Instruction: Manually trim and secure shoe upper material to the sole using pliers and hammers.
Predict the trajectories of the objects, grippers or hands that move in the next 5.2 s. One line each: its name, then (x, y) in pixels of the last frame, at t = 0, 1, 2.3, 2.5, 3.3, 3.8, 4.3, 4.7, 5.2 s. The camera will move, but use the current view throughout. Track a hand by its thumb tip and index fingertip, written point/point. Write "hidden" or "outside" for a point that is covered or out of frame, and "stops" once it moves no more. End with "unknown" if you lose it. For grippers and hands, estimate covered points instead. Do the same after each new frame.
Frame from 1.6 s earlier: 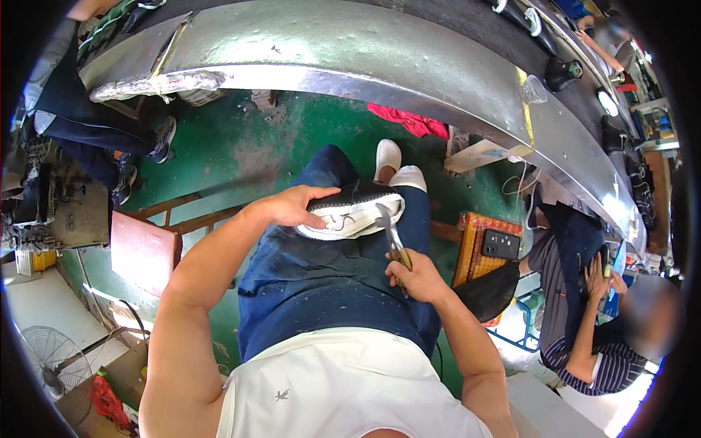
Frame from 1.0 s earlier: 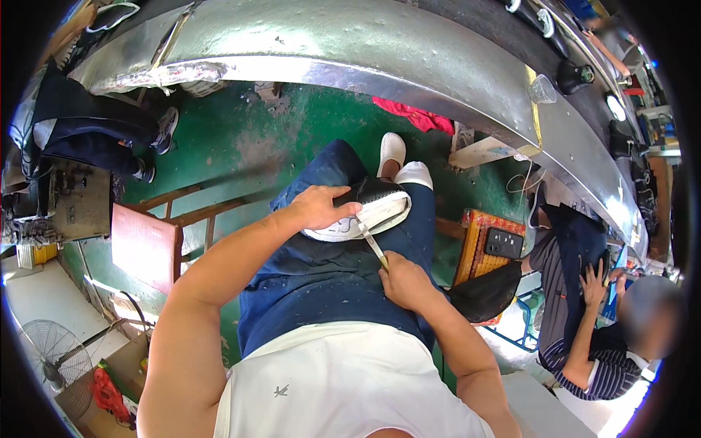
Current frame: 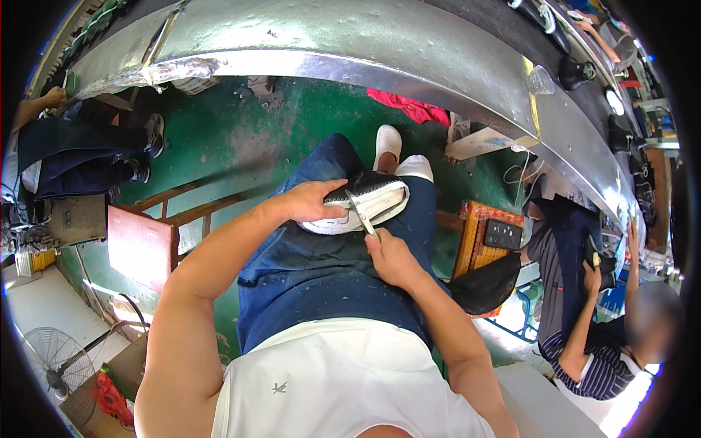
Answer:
black ankle boot with white insole: (357, 205) (395, 196) (394, 216) (395, 215) (386, 220) (388, 212) (387, 210) (387, 208) (392, 211)
lasting pliers with yellowish handles: (366, 222) (446, 239) (421, 236) (418, 240) (411, 223) (409, 233) (411, 221) (401, 219) (430, 229)
left hand: (342, 217)/(343, 181) (413, 177)/(426, 124) (378, 224)/(376, 213) (380, 227)/(376, 216) (369, 205)/(377, 199) (386, 216)/(375, 180) (382, 207)/(374, 177) (380, 212)/(379, 175) (387, 211)/(401, 188)
right hand: (372, 238)/(374, 237) (436, 257)/(433, 245) (420, 261)/(411, 252) (423, 272)/(421, 249) (421, 246)/(432, 242) (407, 256)/(410, 250) (400, 237)/(401, 244) (392, 235)/(390, 248) (430, 233)/(419, 245)

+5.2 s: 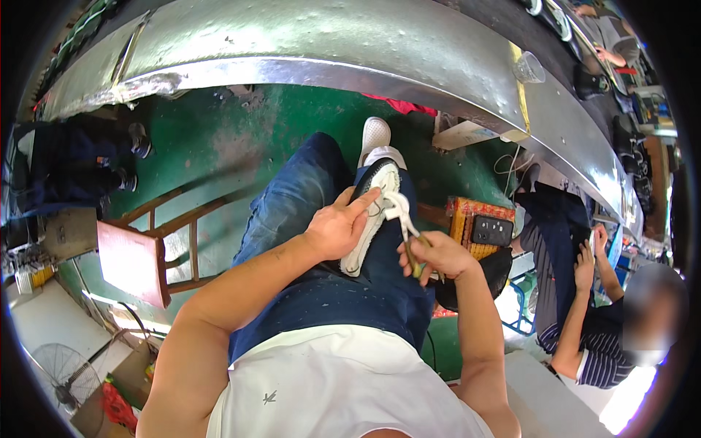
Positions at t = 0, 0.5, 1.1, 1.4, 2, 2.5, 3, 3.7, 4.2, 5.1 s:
black ankle boot with white insole: (368, 216) (368, 215) (368, 216) (364, 215) (368, 215) (362, 204) (380, 118) (390, 68) (468, 68) outside
lasting pliers with yellowish handles: (407, 233) (401, 203) (393, 213) (388, 254) (397, 266) (398, 243) (382, 259) stops
left hand: (363, 215)/(376, 190) (363, 217)/(358, 180) (370, 221)/(353, 179) (370, 217)/(357, 179) (354, 248)/(342, 200) (363, 206)/(351, 186) (323, 88)/(396, 104) (331, 46)/(403, 56) (340, 38)/(325, 31) outside
right hand: (409, 237)/(399, 248) (402, 205)/(401, 224) (398, 233)/(399, 236) (392, 274)/(398, 272) (396, 275)/(401, 292) (399, 252)/(389, 260) (386, 272)/(404, 241) (376, 159)/(443, 70) (502, 85)/(481, 71) (452, 0)/(483, 7)

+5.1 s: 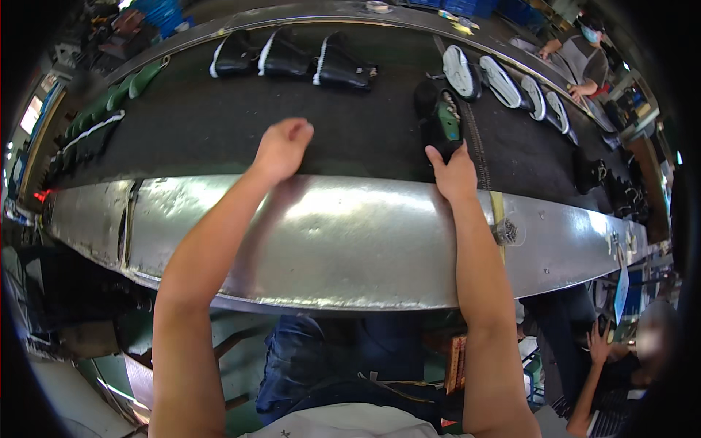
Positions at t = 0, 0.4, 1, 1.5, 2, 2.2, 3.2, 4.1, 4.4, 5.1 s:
black ankle boot with white insole: (440, 118) (440, 117) (451, 121) (468, 123) (492, 229) stops
black ankle boot with white insole: (343, 65) (353, 68) (352, 89) (272, 216) (295, 419) (321, 435) (345, 408) (338, 407) (335, 405) (333, 399)
left hand: (308, 127)/(302, 124) (333, 60)/(320, 69) (308, 75)/(319, 80) (173, 211)/(209, 197) (206, 356)/(228, 357) (281, 421)/(275, 410) (353, 390)/(342, 366) (352, 379)/(339, 371) (340, 379)/(341, 375) (365, 374)/(377, 353)
right hand: (428, 150)/(461, 139) (425, 148)/(459, 138) (430, 145)/(461, 139) (441, 147)/(481, 140) (365, 428)/(394, 342) (340, 418)/(375, 351) (369, 377)/(367, 368) (355, 367)/(356, 361) (367, 375)/(366, 360) (399, 425)/(406, 405)

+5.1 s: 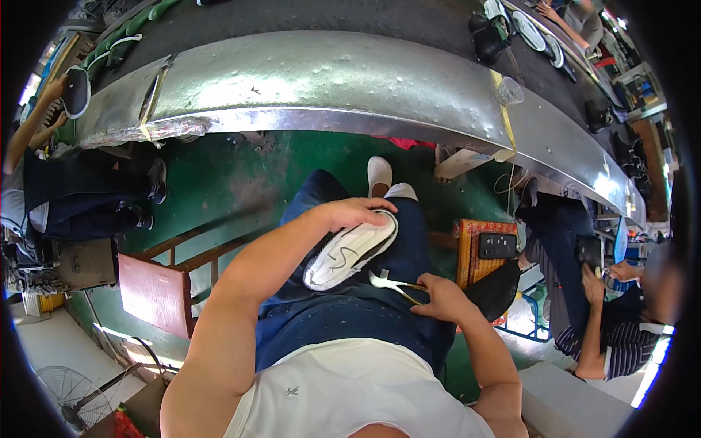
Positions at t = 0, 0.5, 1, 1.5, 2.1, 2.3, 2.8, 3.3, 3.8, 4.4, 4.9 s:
black ankle boot with white insole: (350, 247) (305, 242) (299, 241) (294, 235) (310, 237) (319, 244) (313, 243) (352, 229) (372, 244) (362, 255) (362, 251)
lasting pliers with yellowish handles: (401, 287) (372, 250) (334, 233) (328, 216) (353, 226) (375, 227) (449, 126) (439, 86) stops
left hand: (385, 225)/(395, 211) (299, 217)/(298, 189) (286, 211)/(286, 189) (282, 200)/(282, 180) (299, 201)/(297, 183) (306, 206)/(306, 189) (292, 230)/(286, 202) (336, 266)/(332, 216) (338, 216)/(357, 212) (336, 223)/(360, 228) (335, 216)/(362, 224)
right hand: (416, 309)/(423, 285) (377, 278)/(371, 270) (335, 256)/(328, 258) (331, 238)/(330, 230) (339, 236)/(333, 236) (361, 232)/(349, 247) (448, 147)/(452, 156) (376, 236)/(351, 252) (393, 224)/(391, 189) (382, 212)/(368, 222) (366, 292)/(370, 278)

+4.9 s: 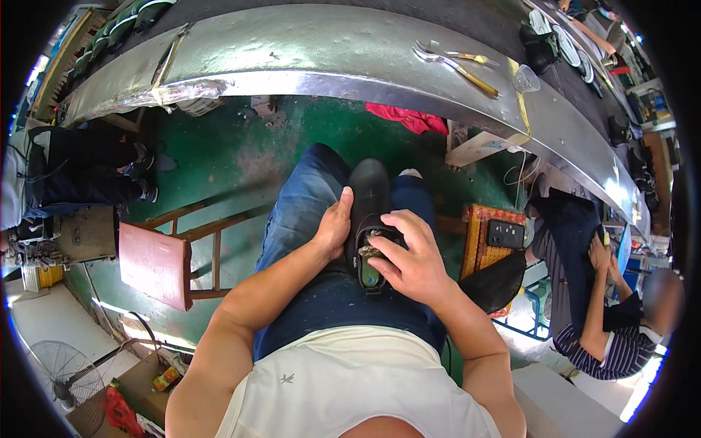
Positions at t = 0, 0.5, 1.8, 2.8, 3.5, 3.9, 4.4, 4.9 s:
black ankle boot with white insole: (370, 222) (370, 219) (375, 202) (386, 207) (376, 194) (385, 168) (386, 176) (382, 214)
left hand: (344, 187)/(370, 198) (346, 184)/(371, 202) (347, 177)/(364, 191) (367, 181)/(383, 190) (358, 176)/(378, 184) (364, 184)/(372, 180) (381, 215)/(364, 167) (379, 222)/(364, 207)
right hand: (374, 263)/(379, 247) (402, 210)/(383, 216) (374, 207)/(361, 212) (396, 216)/(382, 223) (374, 229)/(365, 189) (383, 205)/(382, 142) (444, 81)/(467, 46) (445, 74)/(460, 56)

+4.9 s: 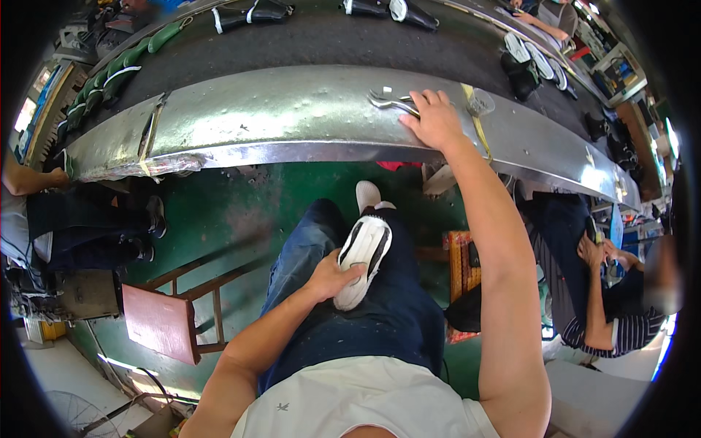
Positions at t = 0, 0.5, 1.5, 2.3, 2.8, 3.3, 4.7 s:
lasting pliers with yellowish handles: (403, 105) (409, 248) (380, 272) (378, 259) (399, 251) (377, 252) (416, 279)
left hand: (360, 267)/(346, 254) (351, 260)/(340, 257) (362, 285)/(337, 255) (340, 252)/(340, 245) (358, 267)/(362, 242) (351, 275)/(334, 257) (391, 242)/(383, 214)
right hand: (399, 118)/(411, 96) (407, 247)/(393, 262) (399, 289)/(400, 271) (389, 280)/(392, 262) (403, 267)/(407, 271) (384, 264)/(391, 271) (411, 292)/(406, 284)

